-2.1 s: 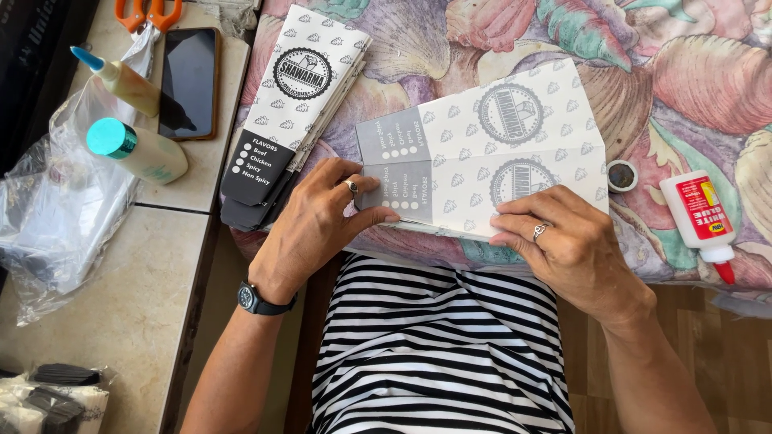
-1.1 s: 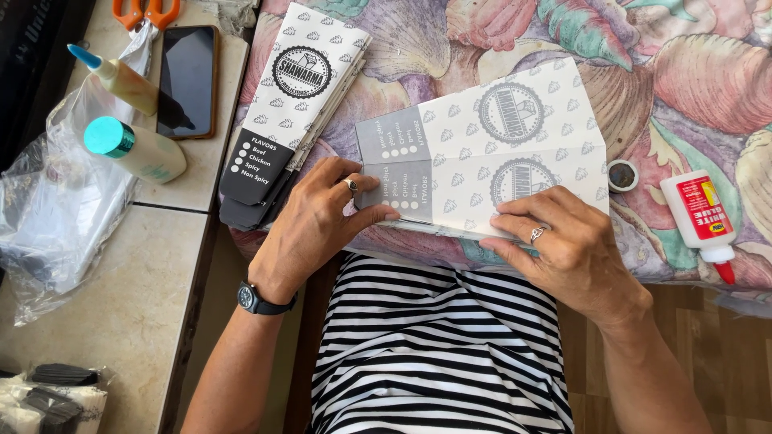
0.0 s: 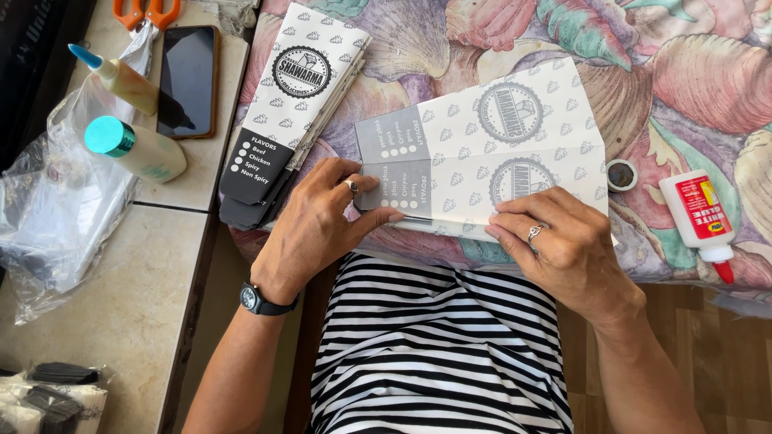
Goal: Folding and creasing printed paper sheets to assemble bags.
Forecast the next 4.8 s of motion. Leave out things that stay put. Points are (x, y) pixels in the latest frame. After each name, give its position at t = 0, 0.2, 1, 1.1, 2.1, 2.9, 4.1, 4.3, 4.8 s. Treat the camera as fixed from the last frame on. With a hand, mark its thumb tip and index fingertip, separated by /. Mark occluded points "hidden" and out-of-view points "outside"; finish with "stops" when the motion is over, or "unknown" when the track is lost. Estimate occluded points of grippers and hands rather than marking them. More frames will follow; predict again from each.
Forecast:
left hand: (396, 217)/(370, 182) (399, 223)/(373, 183) (399, 217)/(385, 206) (400, 218)/(386, 205) (392, 204)/(388, 196) (398, 220)/(387, 198) (399, 208)/(389, 203) (387, 200)/(388, 205) (392, 211)/(385, 201)
right hand: (490, 220)/(495, 217) (489, 218)/(495, 217) (486, 225)/(497, 218) (485, 230)/(497, 218) (495, 208)/(508, 213) (487, 221)/(497, 220) (492, 210)/(500, 218) (482, 223)/(495, 218) (445, 218)/(452, 220)

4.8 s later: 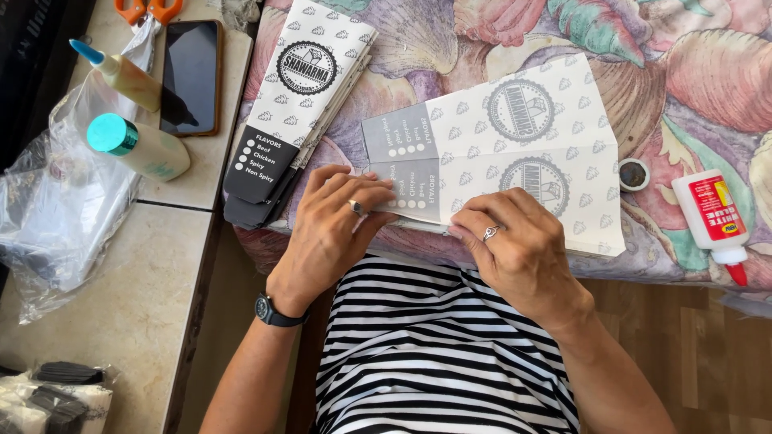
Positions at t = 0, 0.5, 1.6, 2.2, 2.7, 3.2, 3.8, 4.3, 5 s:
left hand: (397, 211)/(391, 200) (388, 212)/(378, 214) (388, 201)/(377, 207) (414, 222)/(424, 222) (394, 238)/(456, 218) (422, 241)/(472, 222) (430, 231)/(524, 228) stops
right hand: (452, 219)/(459, 220) (454, 219)/(463, 222) (461, 214)/(457, 212) (457, 215)/(460, 213) (512, 228)/(522, 221) (507, 224)/(515, 222) (553, 237)/(561, 227) (580, 237)/(591, 236) (583, 231)/(595, 234)

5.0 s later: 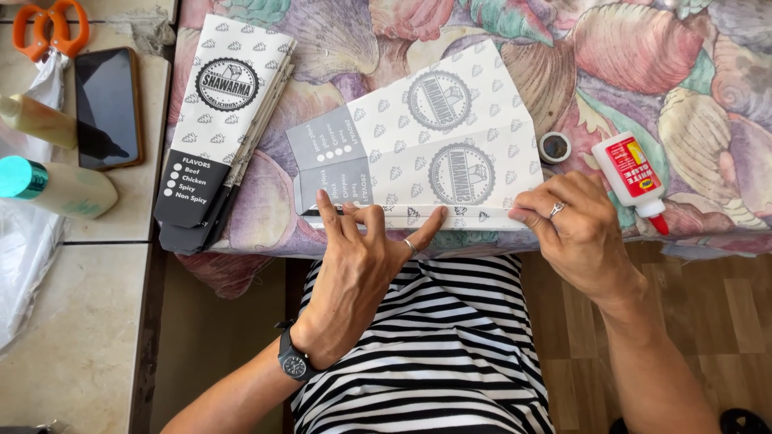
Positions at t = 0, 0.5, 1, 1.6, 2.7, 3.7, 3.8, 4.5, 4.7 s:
small round white jar with dark top: (554, 147) (554, 147) (557, 142) (542, 210) (463, 211) (355, 210) (359, 210) (275, 192) (253, 187)
left hand: (363, 228)/(448, 207) (370, 230)/(447, 207) (371, 231)/(447, 206) (369, 229)/(448, 205) (371, 231)/(403, 209) (388, 234)/(371, 201) (396, 227)/(380, 205) (381, 224)/(375, 215) (269, 190)/(257, 180)
right hand: (509, 205)/(519, 206) (522, 210)/(532, 193) (549, 154)/(559, 143) (537, 225)/(539, 209) (463, 232)/(457, 209) (421, 234)/(424, 214) stops

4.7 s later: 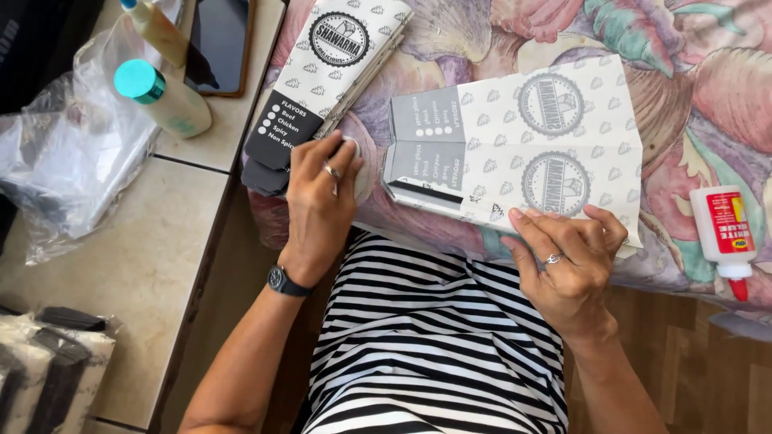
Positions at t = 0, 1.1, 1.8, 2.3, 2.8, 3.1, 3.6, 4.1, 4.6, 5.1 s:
printed shawarma paper sheet: (522, 146) (520, 147) (529, 138) (519, 142) (528, 151) (529, 168) (535, 166) (536, 167) (535, 169) (528, 171)
left hand: (360, 155)/(352, 143) (426, 164)/(435, 165) (479, 230)/(472, 207) (498, 235)/(476, 184) (498, 230)/(476, 180) (494, 229)/(481, 186) (434, 163)/(436, 170) (434, 165)/(433, 174) (429, 159)/(443, 161) (433, 178)/(437, 185)
right hand: (503, 234)/(512, 213) (510, 213)/(521, 209) (501, 181)/(518, 197) (530, 53)/(526, 50) (515, 147)/(528, 152) (486, 187)/(497, 189) (494, 185)/(499, 187) (547, 210)/(543, 209) (586, 223)/(585, 219) (586, 219)/(583, 212)

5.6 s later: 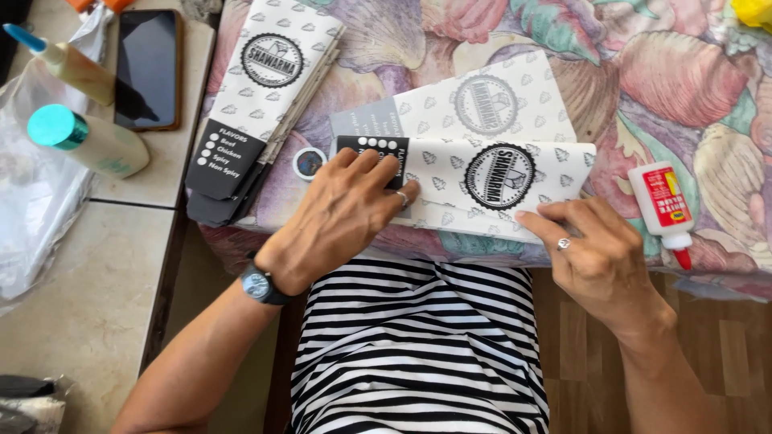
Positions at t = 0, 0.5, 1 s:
left hand: (390, 187)/(407, 184) (434, 241)/(460, 190) (430, 246)/(467, 207)
right hand: (560, 213)/(519, 216) (551, 214)/(509, 209) (307, 185)/(289, 153)

